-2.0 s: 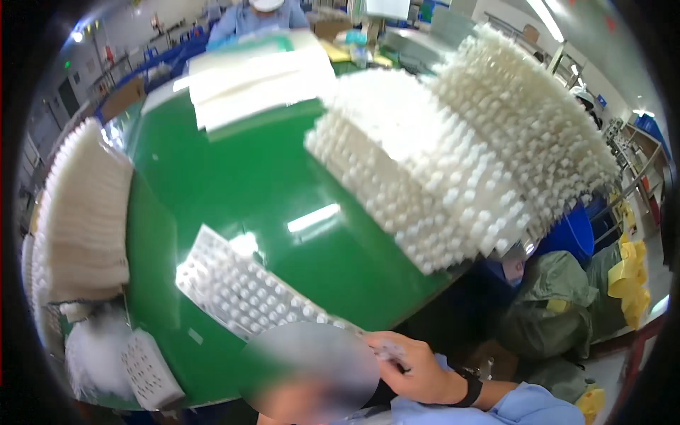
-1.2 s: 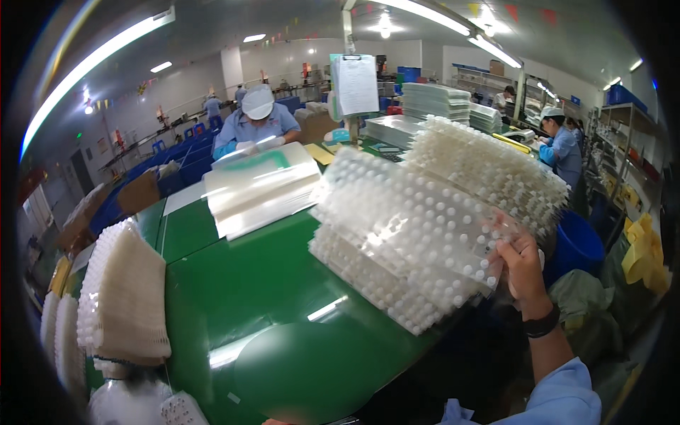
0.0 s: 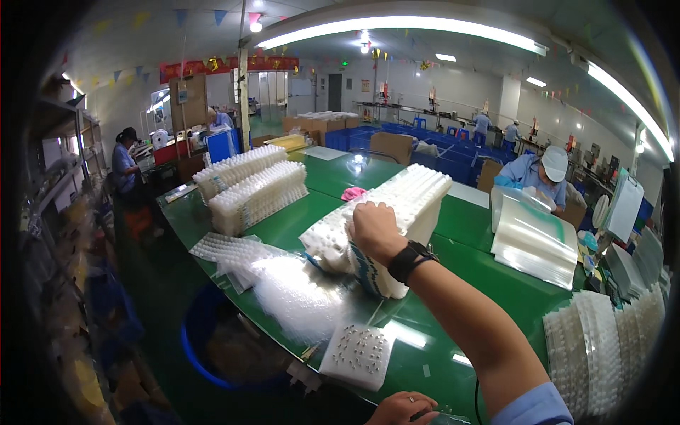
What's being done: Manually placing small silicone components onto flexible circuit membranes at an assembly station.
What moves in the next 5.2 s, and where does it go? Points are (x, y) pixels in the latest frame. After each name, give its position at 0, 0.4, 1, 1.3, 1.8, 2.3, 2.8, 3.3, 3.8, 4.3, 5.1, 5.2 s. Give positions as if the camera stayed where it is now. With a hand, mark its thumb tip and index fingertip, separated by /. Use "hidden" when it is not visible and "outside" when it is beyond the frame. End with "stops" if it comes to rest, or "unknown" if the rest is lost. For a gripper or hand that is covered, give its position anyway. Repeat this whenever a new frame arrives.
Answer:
keyboard membrane with white domes: hidden (465, 182) (448, 352) (447, 349) (453, 338) stops
keyboard membrane with white domes: hidden (464, 179) (493, 321) (508, 345) (490, 364) stops
keyboard membrane with white domes: hidden (464, 176) (493, 317) (510, 342) (554, 344) (523, 376) (525, 379) (525, 379) (518, 378) stops
left hand: (435, 415)/(424, 414) (436, 414)/(427, 413) outside/(437, 423) (437, 422)/(425, 418) outside outside outside outside outside outside outside outside
right hand: (353, 222)/(363, 218) (475, 173)/(471, 176) (524, 331)/(512, 330) (493, 399)/(492, 385) (562, 403)/(567, 385) outside/(497, 413) outside outside outside stops

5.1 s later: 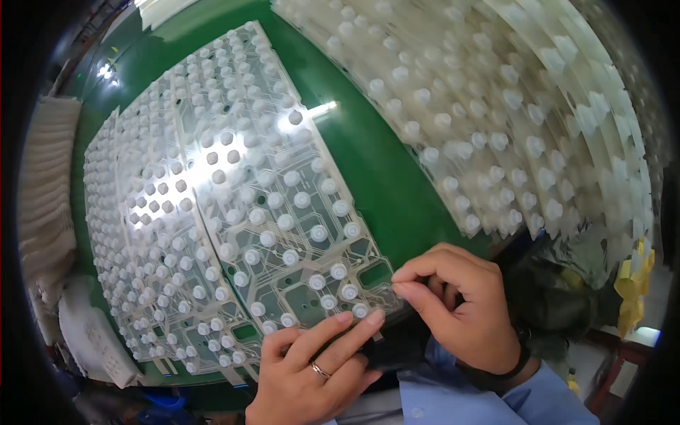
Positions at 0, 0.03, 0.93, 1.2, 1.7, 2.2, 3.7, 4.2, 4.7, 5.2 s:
keyboard membrane with white domes: (266, 178) (264, 178) (263, 183) (264, 187) (272, 200) (270, 204) (269, 198) (269, 210) (269, 210) (269, 192)
clear dotted backing sheet: (395, 356) (396, 357) (392, 353) (396, 356) (397, 357) (395, 354) (395, 353) (365, 396) (366, 370) (371, 369)
small clear film patch: (382, 295) (381, 296) (382, 312) (406, 300) (388, 295) (385, 293) (382, 296) hidden hidden hidden
left hand: (372, 369)/(353, 368) (370, 368)/(352, 368) (364, 373)/(348, 370) (371, 374)/(349, 373) (374, 375)/(348, 371) (375, 375)/(347, 371) (370, 370)/(347, 371) (349, 390)/(327, 393) (333, 369)/(309, 377) (346, 380)/(314, 383)
right hand: (404, 287)/(409, 279) (403, 287)/(408, 279) (400, 315)/(403, 308) (428, 286)/(429, 285) (406, 285)/(407, 281) (407, 280)/(408, 275) (406, 275)/(409, 256) (385, 394)/(378, 368) (423, 347)/(425, 339) (399, 259)/(398, 255)

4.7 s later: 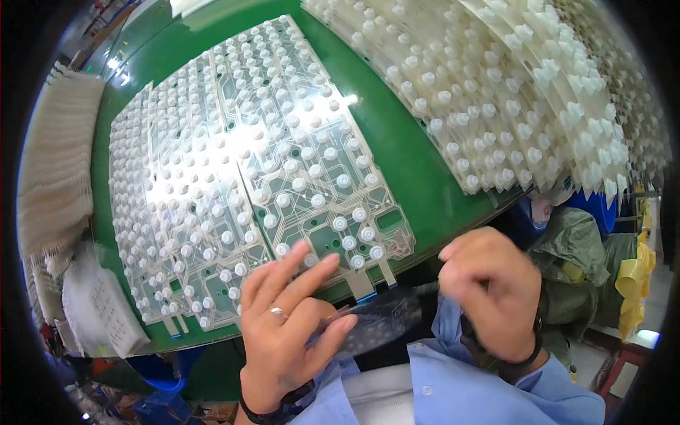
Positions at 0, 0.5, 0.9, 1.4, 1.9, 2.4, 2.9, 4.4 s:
keyboard membrane with white domes: (199, 186) (199, 186) (199, 186) (199, 186) (199, 186) (199, 186) (229, 204) (235, 212)
keyboard membrane with white domes: (301, 149) (304, 147) (301, 146) (301, 145) (297, 159) (317, 136) stops
clear dotted backing sheet: (380, 322) (385, 325) (385, 319) (383, 312) (317, 348) (334, 365) (349, 361) (355, 345)
left hand: (349, 321)/(326, 329) (360, 336)/(329, 339) (361, 338)/(329, 341) (364, 332)/(334, 332) (286, 363)/(260, 359) (350, 362)/(324, 356) (339, 357)/(311, 353) (337, 357)/(307, 355)
right hand: (436, 288)/(438, 276) (412, 213)/(410, 209) (412, 212)/(410, 207) (409, 217)/(409, 208) (379, 299)/(362, 242) (345, 368)/(334, 349) (356, 280)/(353, 274) (354, 279)/(344, 267)

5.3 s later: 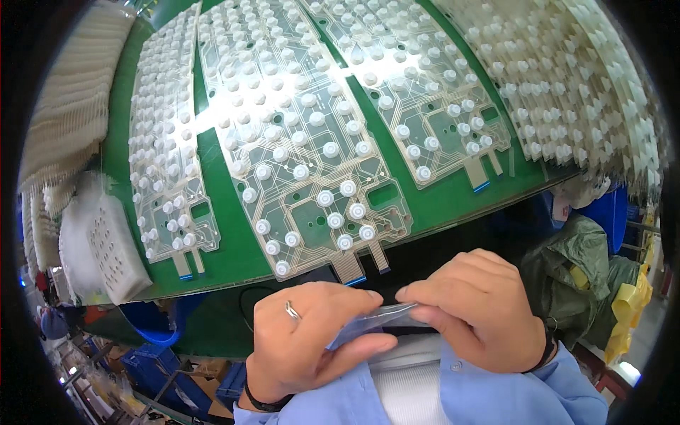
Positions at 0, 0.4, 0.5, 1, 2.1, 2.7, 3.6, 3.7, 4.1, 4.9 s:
keyboard membrane with white domes: (287, 133) (287, 133) (287, 133) (289, 116) (291, 122) (288, 117) (298, 123) (299, 122) (288, 124) (282, 130)
clear dotted backing sheet: (382, 319) (396, 340) (396, 336) (398, 299) (396, 295) (396, 296) (415, 331) (416, 330) (398, 323) (411, 338)
left hand: (391, 334)/(372, 301) (395, 333)/(376, 323) (395, 336)/(368, 324) (363, 313)/(327, 311) (366, 316)/(328, 315) (362, 312)/(323, 317) (393, 330)/(357, 322) (392, 323)/(358, 316) (372, 308)/(341, 307) (396, 352)/(379, 340)
right hand: (413, 334)/(406, 298) (406, 338)/(404, 318) (415, 343)/(414, 335) (421, 195)/(417, 188) (411, 194)/(408, 191) (432, 197)/(437, 172) (438, 231)/(440, 198) (438, 229)/(440, 196) (429, 231)/(430, 209) (417, 311)/(423, 299)

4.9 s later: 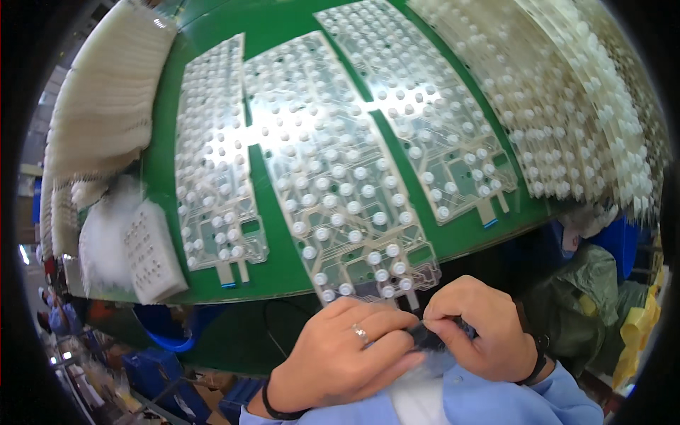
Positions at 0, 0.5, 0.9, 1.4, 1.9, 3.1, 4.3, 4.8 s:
keyboard membrane with white domes: (327, 170) (334, 164) (329, 169) (330, 172) (330, 173) (425, 75) (427, 100) (427, 100)
clear dotted backing sheet: (425, 345) (424, 325) (413, 318) (412, 316) (409, 318) (356, 310) (380, 337) (383, 341)
left hand: (412, 360)/(398, 347) (391, 338)/(370, 329) (383, 329)/(357, 321) (383, 329)/(357, 323) (384, 329)/(358, 325) (297, 324)/(281, 320) (375, 346)/(355, 316) (372, 341)/(360, 337)
right hand: (431, 323)/(436, 312) (455, 269)/(454, 259) (431, 240)/(432, 235) (430, 242)/(430, 239) (428, 242)/(427, 238) (534, 155)/(528, 124) (403, 342)/(401, 320) (401, 335)/(406, 326)

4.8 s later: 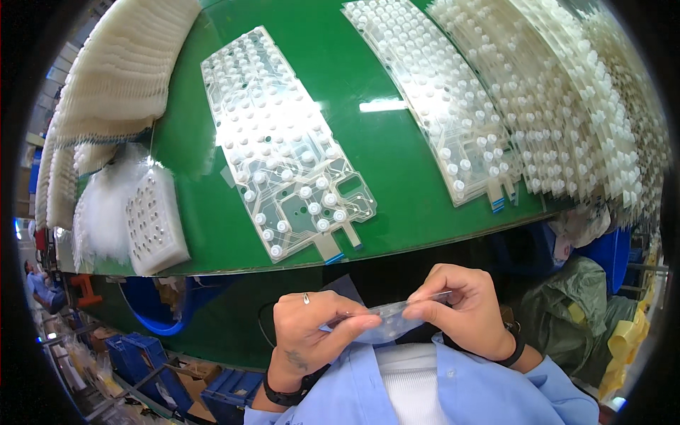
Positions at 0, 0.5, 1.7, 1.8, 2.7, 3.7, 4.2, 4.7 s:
keyboard membrane with white domes: (278, 147) (278, 147) (289, 144) (289, 144) (290, 148) (289, 153) (294, 155) (295, 157)
clear dotted backing sheet: (388, 319) (390, 309) (377, 297) (377, 296) (375, 296) (361, 307) (399, 298) (395, 291)
left hand: (377, 318)/(365, 314) (374, 326)/(355, 314) (356, 319)/(332, 311) (356, 320)/(332, 311) (358, 321)/(332, 311) (344, 312)/(322, 313) (373, 320)/(349, 314) (376, 313)/(349, 308)
right hand: (406, 313)/(410, 304) (414, 301)/(405, 281) (386, 194)/(386, 190) (387, 194)/(386, 189) (388, 192)/(384, 188) (407, 313)/(406, 278) (425, 231)/(422, 225) (399, 223)/(395, 219)

